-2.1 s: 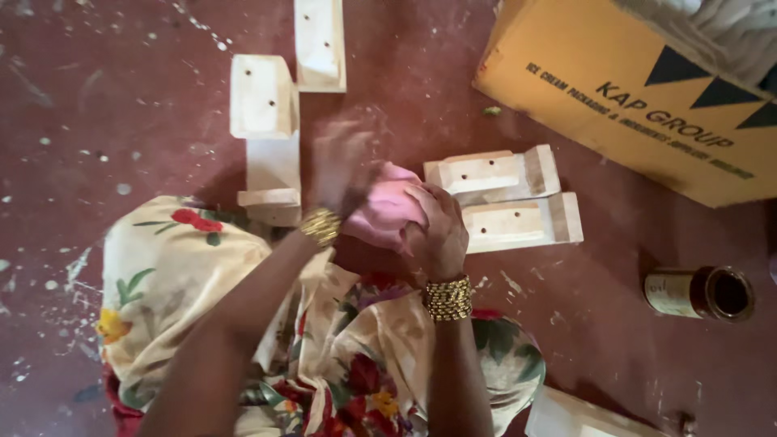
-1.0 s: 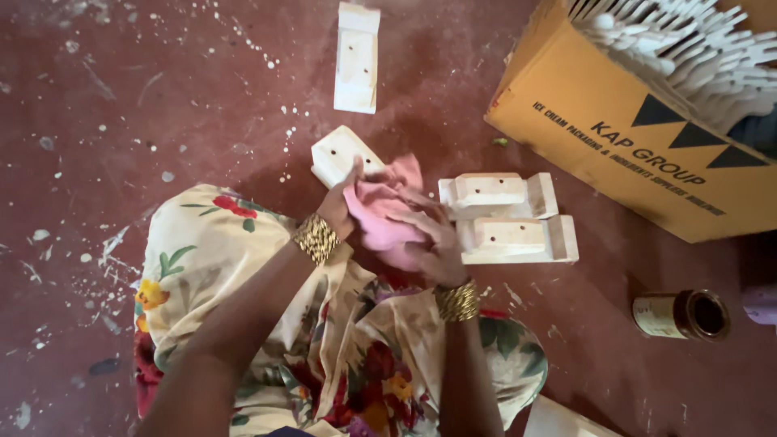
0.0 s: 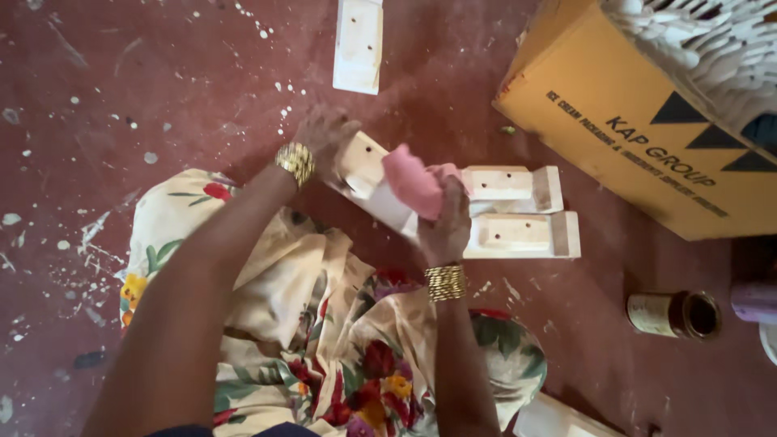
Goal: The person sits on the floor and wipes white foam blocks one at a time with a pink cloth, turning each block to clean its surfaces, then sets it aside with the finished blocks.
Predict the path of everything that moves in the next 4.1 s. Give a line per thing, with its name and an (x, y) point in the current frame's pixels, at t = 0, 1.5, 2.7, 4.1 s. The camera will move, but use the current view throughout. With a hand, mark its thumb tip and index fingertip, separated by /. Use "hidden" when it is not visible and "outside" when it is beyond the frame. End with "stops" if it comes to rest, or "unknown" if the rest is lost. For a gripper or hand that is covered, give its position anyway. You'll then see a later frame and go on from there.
pink cloth: (415, 185) (294, 152) (352, 145) (201, 145)
white block with two holes: (379, 182) (332, 183) (348, 174) (339, 192)
left hand: (349, 199)/(364, 117) (286, 204)/(258, 129) (294, 196)/(267, 125) (200, 140)/(214, 142)
right hand: (425, 202)/(447, 170) (292, 175)/(307, 151) (339, 161)/(359, 129) (236, 168)/(277, 130)

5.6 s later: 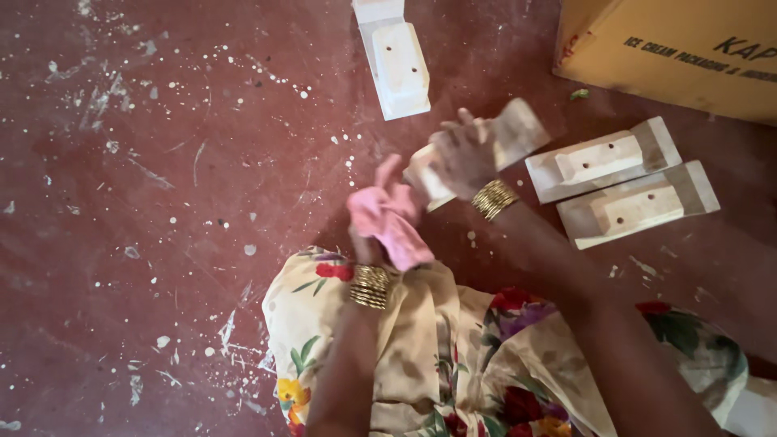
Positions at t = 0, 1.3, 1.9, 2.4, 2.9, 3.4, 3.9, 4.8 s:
pink cloth: (388, 221) (390, 201) (396, 256) (480, 242) (486, 185) (481, 121) (535, 253) (585, 241)
white block with two holes: (476, 153) (567, 119) stops
white block with two holes: (392, 58) (388, 74) (476, 214) (484, 195) (498, 235) (515, 231) (572, 172) (536, 239)
left hand: (381, 205)/(383, 201) (378, 187)/(378, 184) (391, 245)/(382, 230) (493, 259)/(472, 229) (483, 168)/(468, 153) (481, 115)/(467, 84) (550, 277)/(549, 248) (554, 207)/(562, 194)
right hand: (424, 156)/(428, 132) (371, 103)/(399, 27) (495, 279)/(531, 228) (495, 253)/(528, 197) (539, 278)/(547, 213) (598, 272)/(555, 224) (614, 233)/(606, 204) (591, 254)/(596, 209)

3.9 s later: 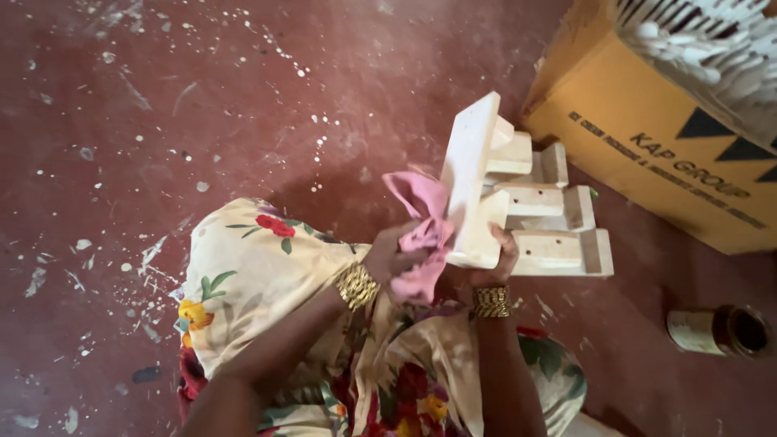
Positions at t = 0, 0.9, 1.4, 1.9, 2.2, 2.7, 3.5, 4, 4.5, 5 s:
pink cloth: (421, 231) (457, 226) (449, 217) (460, 192) (403, 157) (428, 213) (400, 198) (378, 260) (386, 288) (356, 214)
white block with two holes: (476, 182) (423, 216) (425, 223) (409, 197) (409, 192) (403, 194) (397, 235) (406, 210) stops
left hand: (427, 252)/(434, 230) (437, 189)/(455, 189) (376, 292)/(374, 288) (416, 251)/(395, 197) (411, 240)/(391, 192) (408, 239)/(395, 199) (386, 276)/(371, 229) (331, 236)/(335, 226) (369, 279)/(388, 266) (378, 240)/(368, 210)
right hand: (486, 231)/(490, 210) (454, 232)/(470, 201) (440, 224)/(446, 204) (463, 199)/(476, 175) (403, 176)/(393, 169) (410, 226)/(421, 222) (399, 243)/(407, 223) (423, 298)/(420, 291) (408, 288)/(407, 277) (379, 234)/(407, 201)

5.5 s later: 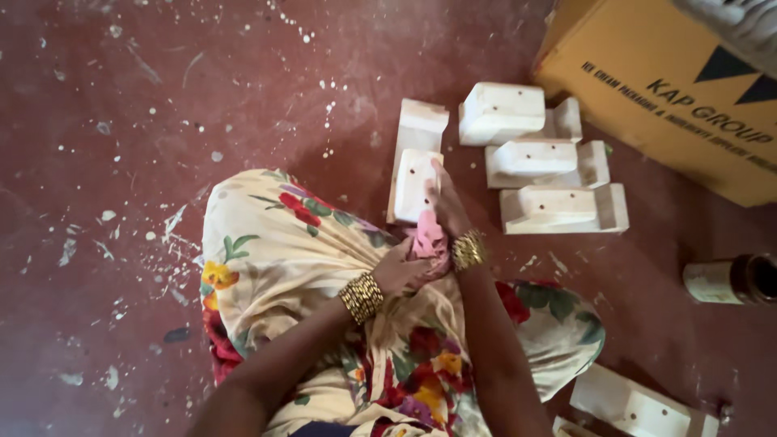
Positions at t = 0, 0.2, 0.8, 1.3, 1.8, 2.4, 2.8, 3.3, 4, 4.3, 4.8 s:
pink cloth: (429, 239) (427, 206) (415, 145) (407, 204) (482, 212) (474, 192) (430, 160) (410, 218) (428, 170) (436, 174) (448, 180)
white block with two holes: (418, 164) (419, 155) (419, 154) (410, 155) (420, 153) (376, 170) (369, 169) (372, 174) (372, 172) (367, 171) (379, 178)
left hand: (428, 250)/(434, 238) (421, 211)/(431, 206) (389, 192)/(395, 168) (379, 159)/(377, 156) (449, 197)/(408, 140) (380, 196)/(368, 137) (377, 187)/(362, 130) (371, 191)/(364, 140) (373, 182)/(362, 141) (373, 187)/(359, 134) (411, 160)/(407, 129)
right hand: (424, 175)/(429, 150) (460, 193)/(469, 166) (404, 156)/(409, 135) (397, 232)/(389, 206) (504, 192)/(501, 187) (481, 181)/(483, 172) (419, 150)/(422, 135) (402, 218)/(402, 196) (390, 196)/(396, 182) (400, 250)/(418, 252) (444, 152)/(453, 140)

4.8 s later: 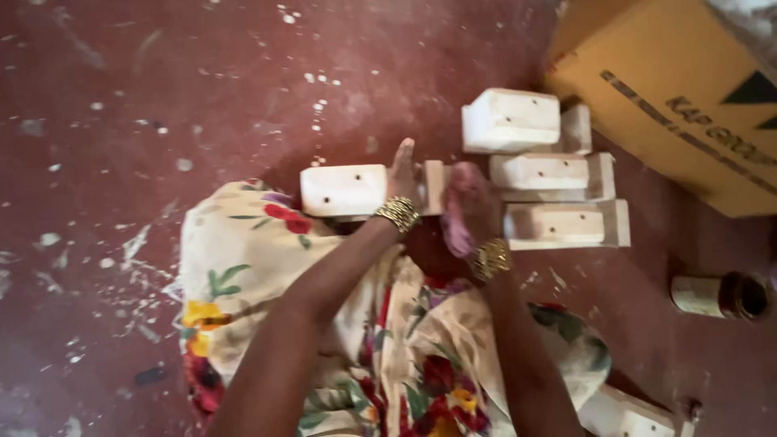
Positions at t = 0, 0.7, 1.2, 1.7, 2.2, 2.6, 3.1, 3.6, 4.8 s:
pink cloth: (460, 209) (465, 254) (436, 196) (449, 217) (456, 225) (458, 219) (486, 214) (367, 187) (413, 138)
white block with two holes: (374, 191) (381, 191) (377, 190) (377, 190) (385, 204) (394, 209) (412, 169) (391, 151) (386, 140)
left hand: (412, 174)/(408, 139) (421, 191)/(428, 163) (433, 191)/(439, 165) (422, 210)/(429, 195) (423, 233)/(441, 186) (349, 185)/(411, 148) (397, 216)/(361, 145) (378, 206)/(388, 178) (391, 222)/(355, 156)
right hand: (457, 179)/(466, 163) (454, 220)/(452, 213) (425, 199)/(425, 174) (459, 216)/(457, 210) (466, 210)/(464, 193) (463, 213)/(477, 192) (512, 197)/(526, 180) (370, 213)/(375, 184) (406, 96)/(402, 91)

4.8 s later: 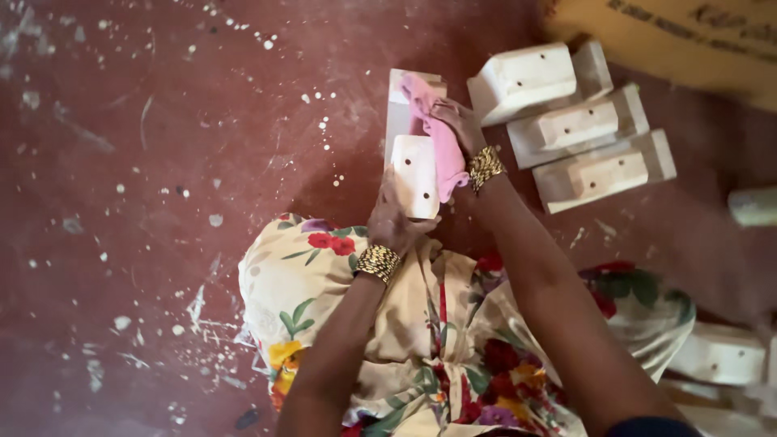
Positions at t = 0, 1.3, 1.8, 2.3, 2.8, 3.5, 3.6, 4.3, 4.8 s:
pink cloth: (439, 136) (396, 206) (416, 238) (366, 211) (336, 169) (368, 147) (360, 150) (326, 193) (354, 235)
white block with two holes: (414, 146) (411, 162) (411, 162) (411, 162) (406, 168) (446, 173) (450, 174) (446, 188) (443, 188)
left hand: (437, 222)/(384, 167) (309, 165)/(326, 161) (302, 163)/(323, 157) (350, 185)/(381, 178) (348, 173)/(343, 163) (418, 164)/(419, 139) (409, 168)/(412, 143) (390, 200)/(374, 184) (399, 234)/(391, 196)
right hand: (424, 96)/(416, 91) (372, 184)/(376, 159) (375, 264)/(383, 252) (365, 228)/(348, 184) (418, 216)/(430, 162) (459, 224)/(457, 175) (460, 227)/(457, 176) (465, 228)/(454, 182) (458, 226)/(453, 180)

